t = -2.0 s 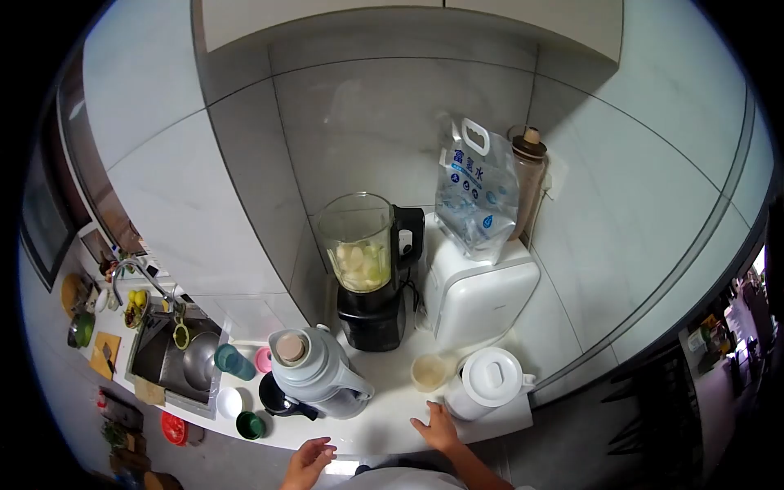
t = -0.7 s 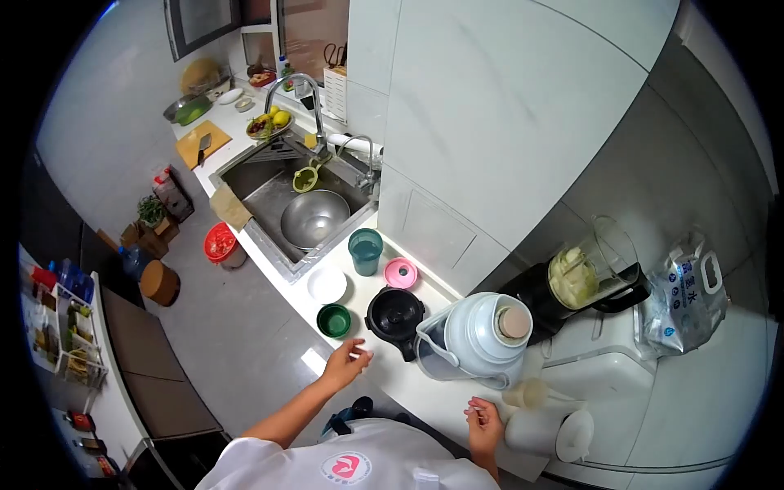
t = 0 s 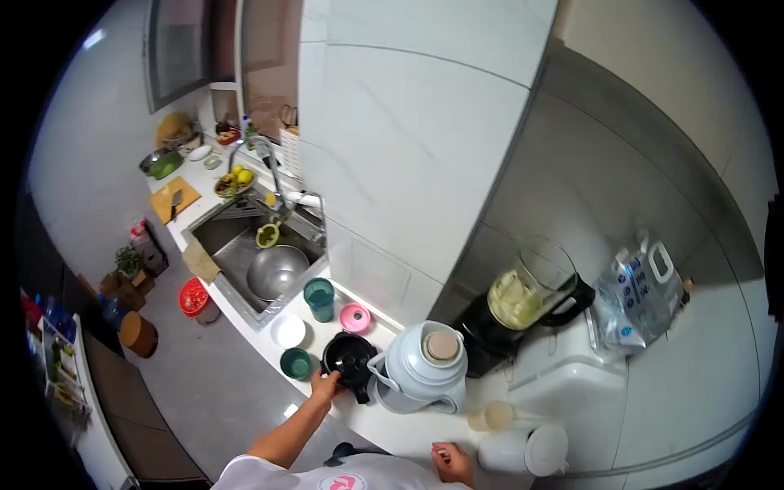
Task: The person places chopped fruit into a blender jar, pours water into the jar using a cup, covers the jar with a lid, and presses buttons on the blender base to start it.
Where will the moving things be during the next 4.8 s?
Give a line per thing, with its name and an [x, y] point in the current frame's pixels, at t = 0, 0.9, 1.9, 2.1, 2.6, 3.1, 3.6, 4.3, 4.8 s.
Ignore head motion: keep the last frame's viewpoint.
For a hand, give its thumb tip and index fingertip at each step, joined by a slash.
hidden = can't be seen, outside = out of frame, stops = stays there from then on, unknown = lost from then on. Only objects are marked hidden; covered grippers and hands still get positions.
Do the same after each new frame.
black blender lid: [349, 359] [415, 408] [604, 362] [590, 292] [551, 250] [547, 257] [542, 259] stops
left hand: [338, 372]/[327, 367] [369, 418]/[375, 385] [371, 433]/[383, 426] [359, 421]/[368, 415] [337, 419]/[345, 414] [347, 422]/[357, 412] [355, 419]/[364, 411] [372, 418]/[379, 410] [386, 414]/[391, 405]
right hand: [433, 456]/[436, 447] [447, 428]/[418, 419] [637, 387]/[633, 349] [594, 304]/[621, 273] [549, 263]/[575, 224] [535, 258]/[557, 223] [529, 257]/[546, 227] stops

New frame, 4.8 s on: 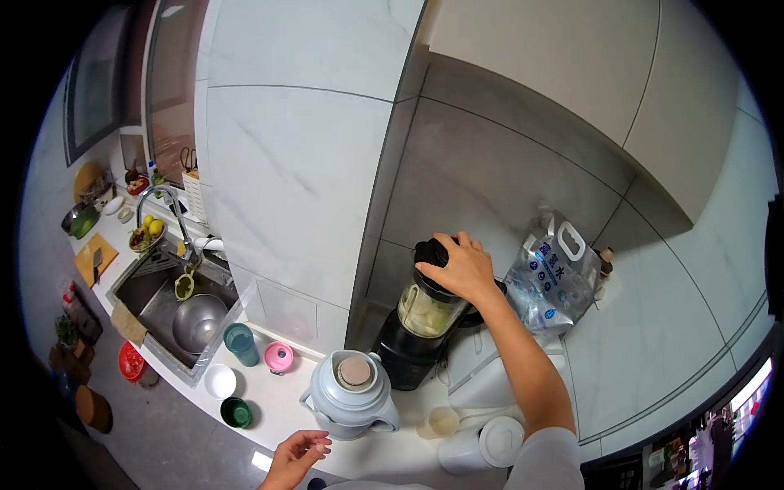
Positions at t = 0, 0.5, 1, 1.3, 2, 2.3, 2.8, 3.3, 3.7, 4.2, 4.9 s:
large pale blue thermos flask: [349, 394] [349, 394] [349, 394] [349, 394] [349, 394] [350, 395] [312, 385] stops
left hand: [324, 446]/[327, 437] [320, 446]/[324, 438] [319, 448]/[323, 439] [321, 448]/[323, 441] [332, 435]/[294, 395] [339, 431]/[302, 390] [296, 416]/[263, 384] [286, 422]/[282, 417] [288, 426]/[285, 425] stops
right hand: [424, 268]/[439, 240] [428, 273]/[435, 240] [433, 277]/[432, 240] [431, 278]/[433, 239] [398, 414]/[389, 413] [380, 414]/[371, 406] [353, 409]/[346, 400] [408, 392]/[423, 388] [410, 386]/[421, 383] stops

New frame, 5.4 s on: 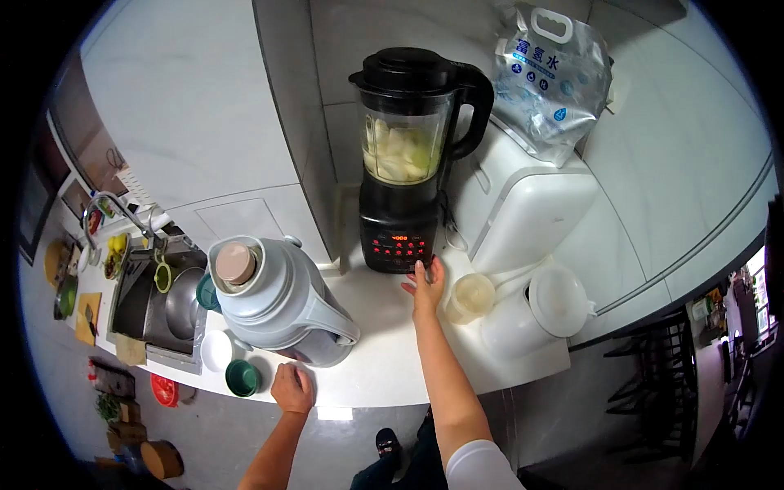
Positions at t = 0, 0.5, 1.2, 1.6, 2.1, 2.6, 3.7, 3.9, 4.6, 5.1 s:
large pale blue thermos flask: [282, 303] [282, 303] [282, 303] [282, 303] [282, 303] [282, 303] [275, 306] [265, 304] [252, 294] [253, 294]
left hand: [300, 370]/[297, 372] [301, 371]/[297, 373] [301, 370]/[297, 373] [300, 371]/[297, 373] [300, 371]/[297, 374] [300, 371]/[297, 374] [352, 338]/[347, 335] [315, 341]/[323, 348] [285, 344]/[290, 352] [323, 373]/[319, 385]

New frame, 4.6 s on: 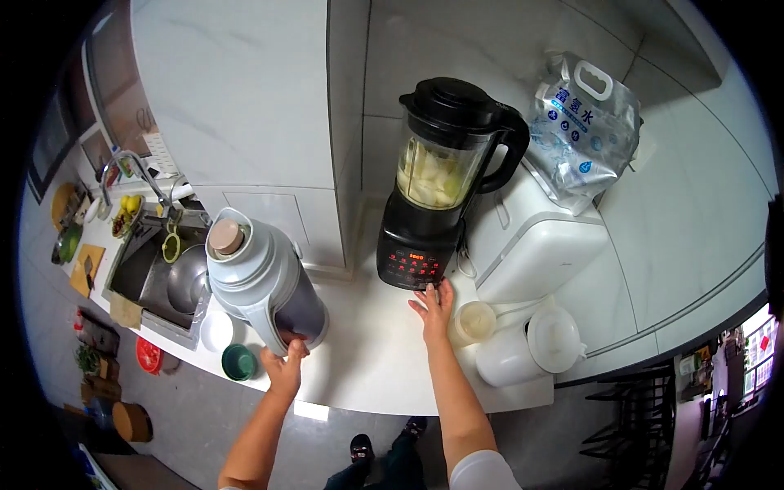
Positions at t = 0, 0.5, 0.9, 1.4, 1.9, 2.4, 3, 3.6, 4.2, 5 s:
left hand: [294, 339]/[297, 347] [321, 371]/[315, 382] stops
right hand: [431, 287]/[441, 279] [430, 285]/[442, 280] [428, 281]/[442, 279] [429, 285]/[441, 280] [429, 283]/[441, 281] [429, 281]/[441, 280] [429, 283]/[441, 280] [427, 284]/[442, 280] [411, 286]/[442, 278] [410, 283]/[443, 280]

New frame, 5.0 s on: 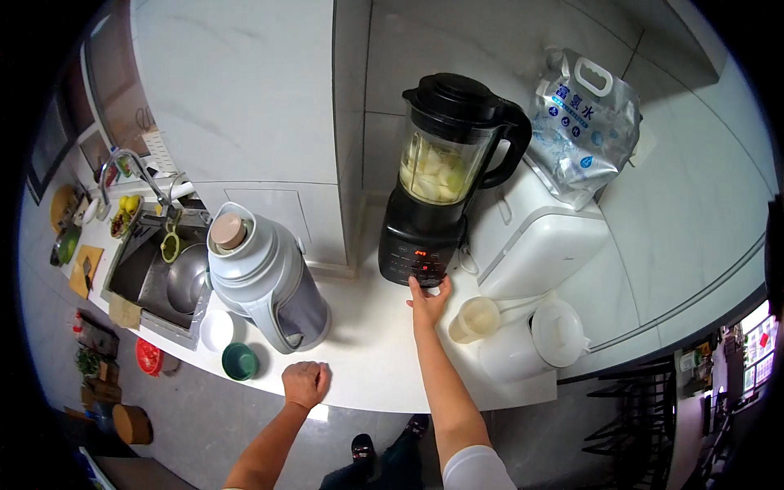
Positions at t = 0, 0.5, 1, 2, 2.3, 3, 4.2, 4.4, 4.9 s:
small dark green cup: [240, 360] [240, 360] [240, 360] [242, 360] [299, 382] [363, 363] stops
small white bowl: [217, 330] [217, 330] [217, 330] [217, 330] [217, 330] [217, 330] [158, 348] [138, 336] [119, 327]
tall teal tumbler: hidden hidden [221, 277] [221, 277] [221, 277] [221, 277] [221, 277] [221, 277] [240, 279]
left hand: [324, 367]/[318, 377] [325, 367]/[318, 377] [324, 368]/[319, 375] [259, 372]/[219, 353] [318, 401]/[279, 370] [241, 441]/[233, 428] [135, 338]/[149, 335] [122, 330]/[134, 328] [105, 321]/[115, 320]
right hand: [412, 280]/[445, 276] [406, 301]/[436, 289] [439, 365]/[471, 353] [452, 344]/[481, 328] [439, 386]/[458, 365] [260, 394]/[262, 375] [149, 342]/[157, 338] [215, 319]/[232, 311] [245, 276]/[262, 276]

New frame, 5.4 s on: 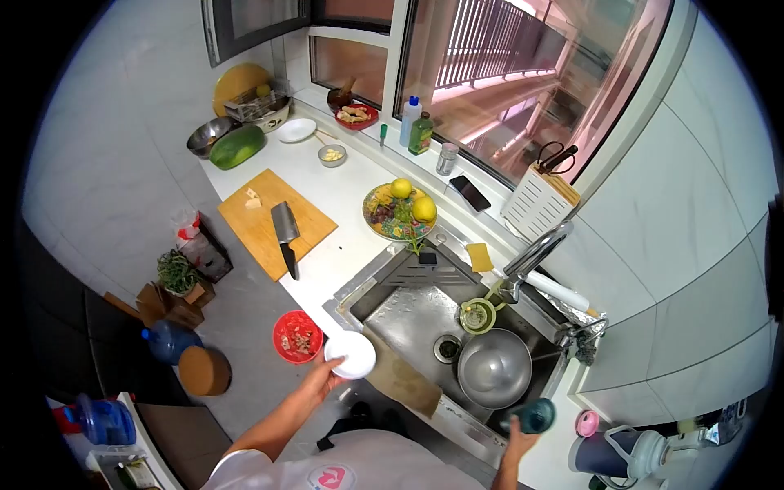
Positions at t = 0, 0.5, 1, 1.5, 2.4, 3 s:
small white bowl: [349, 355] [329, 296] [328, 267] [333, 266] [343, 256] [338, 261]
tall teal tumbler: [530, 418] [434, 367] [291, 176] [231, 114] [242, 92] [341, 172]
left hand: [345, 357]/[338, 341] [324, 298]/[320, 293] [322, 264]/[322, 263] [325, 259]/[326, 257] [333, 249]/[334, 248] [327, 264]/[325, 253]
right hand: [513, 417]/[534, 413] [409, 387]/[440, 336] [338, 223]/[336, 197] [272, 166]/[274, 140] [264, 139]/[266, 121] [321, 215]/[363, 181]

